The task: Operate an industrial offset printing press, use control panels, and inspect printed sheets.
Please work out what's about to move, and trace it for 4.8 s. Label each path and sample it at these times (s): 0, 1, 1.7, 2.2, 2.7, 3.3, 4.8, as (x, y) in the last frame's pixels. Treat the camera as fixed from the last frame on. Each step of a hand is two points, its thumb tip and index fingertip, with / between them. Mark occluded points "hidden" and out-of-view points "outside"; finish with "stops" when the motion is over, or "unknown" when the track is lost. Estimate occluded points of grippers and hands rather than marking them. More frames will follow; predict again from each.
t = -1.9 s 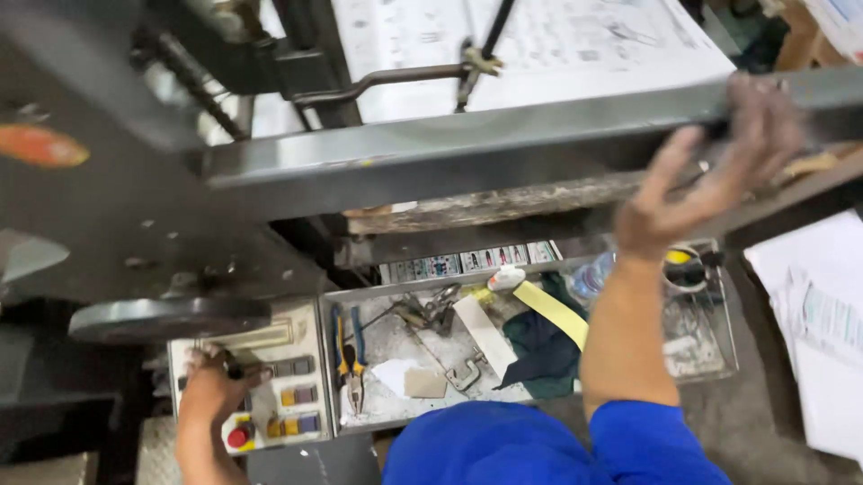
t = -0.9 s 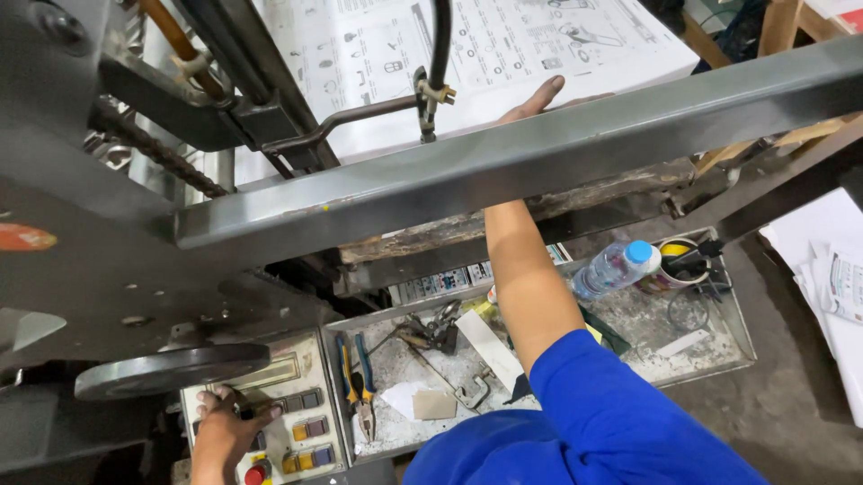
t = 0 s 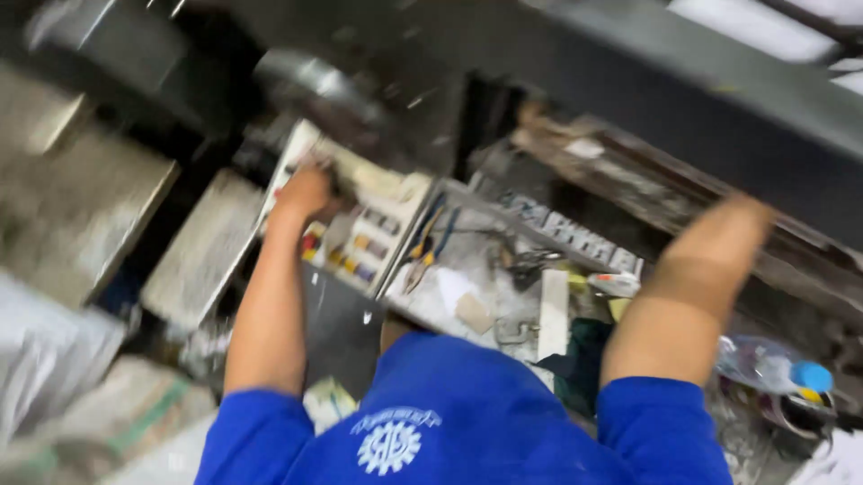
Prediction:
left hand: (347, 204)/(326, 179) (351, 220)/(319, 150) (339, 213)/(325, 174) (338, 218)/(321, 187) (336, 203)/(310, 170) (338, 195)/(316, 177) (314, 196)/(274, 171)
right hand: (559, 87)/(601, 68) (554, 218)/(566, 204) outside/(860, 163) outside (824, 140)/outside (836, 150)/outside (664, 214)/(683, 216)

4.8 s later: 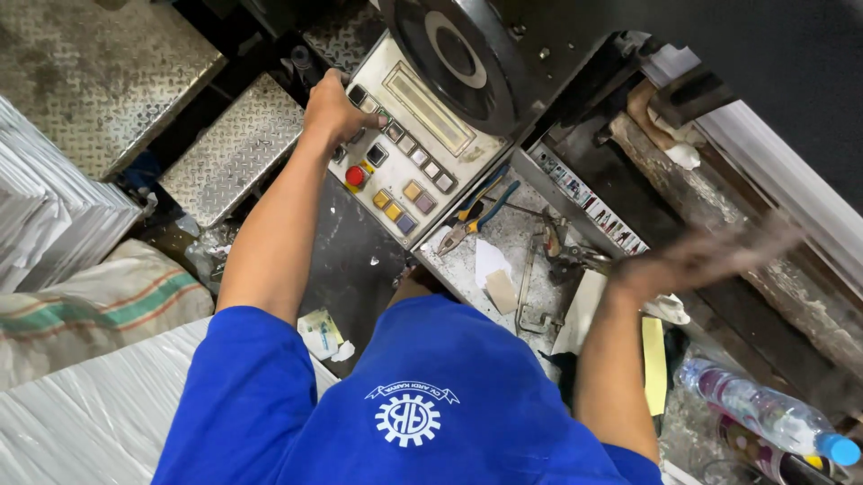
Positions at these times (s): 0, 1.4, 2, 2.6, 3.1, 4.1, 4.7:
left hand: (384, 124)/(347, 86) (274, 109)/(293, 118) (250, 72)/(260, 69) outside outside outside outside
right hand: (751, 241)/(786, 249) (416, 166)/(506, 165) (415, 175)/(505, 172) (406, 166)/(485, 177) (419, 184)/(460, 201) (425, 232)/(436, 226) outside

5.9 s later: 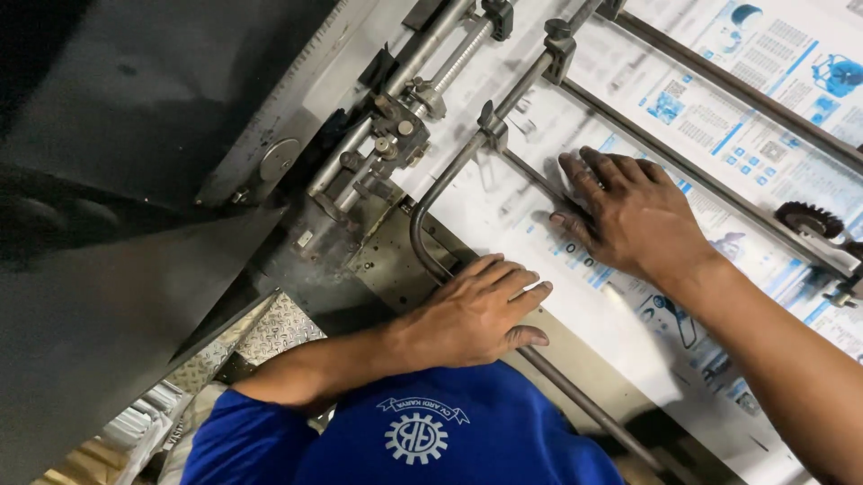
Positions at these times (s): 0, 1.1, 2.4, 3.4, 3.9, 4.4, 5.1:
left hand: (542, 344)/(545, 288) (525, 340)/(534, 294) (400, 296)/(403, 286) (402, 296)/(403, 287) (405, 302)/(405, 295) (414, 307)/(414, 299) (408, 312)/(409, 303)
right hand: (559, 220)/(571, 158) (558, 235)/(559, 172) (555, 277)/(535, 220) (527, 316)/(497, 263) (557, 285)/(509, 233) (556, 290)/(504, 230) (512, 366)/(489, 312)

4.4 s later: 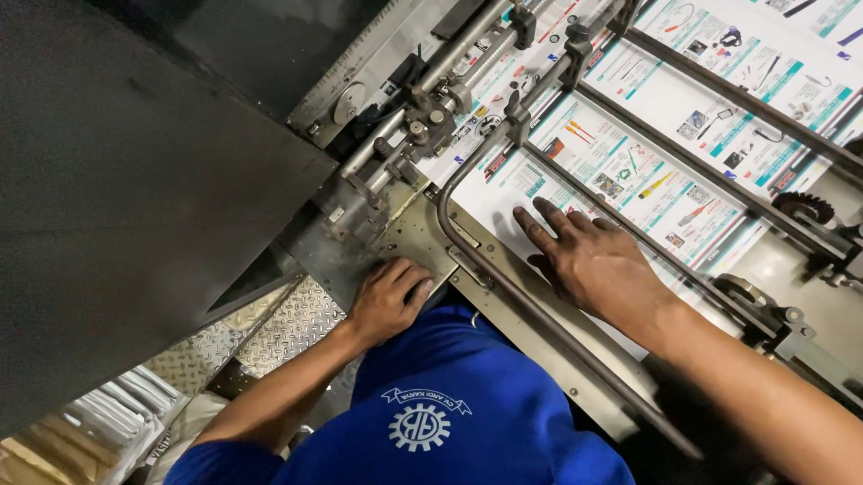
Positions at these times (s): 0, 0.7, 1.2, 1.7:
left hand: (429, 284)/(429, 278) (425, 286)/(426, 278) (431, 305)/(433, 289) (498, 389)/(507, 376)
right hand: (566, 264)/(519, 206) (526, 325)/(507, 269) (520, 391)/(516, 330) outside

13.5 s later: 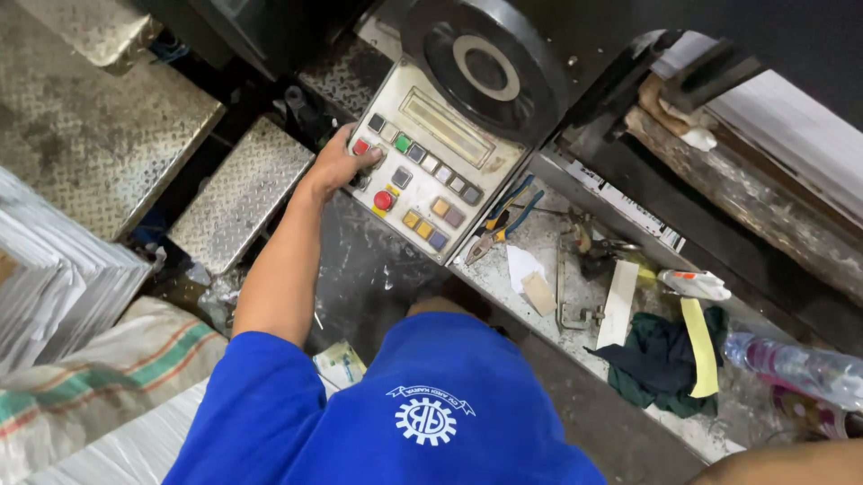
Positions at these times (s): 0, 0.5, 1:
left hand: (382, 152)/(368, 125) (377, 141)/(364, 125) (332, 156)/(321, 140)

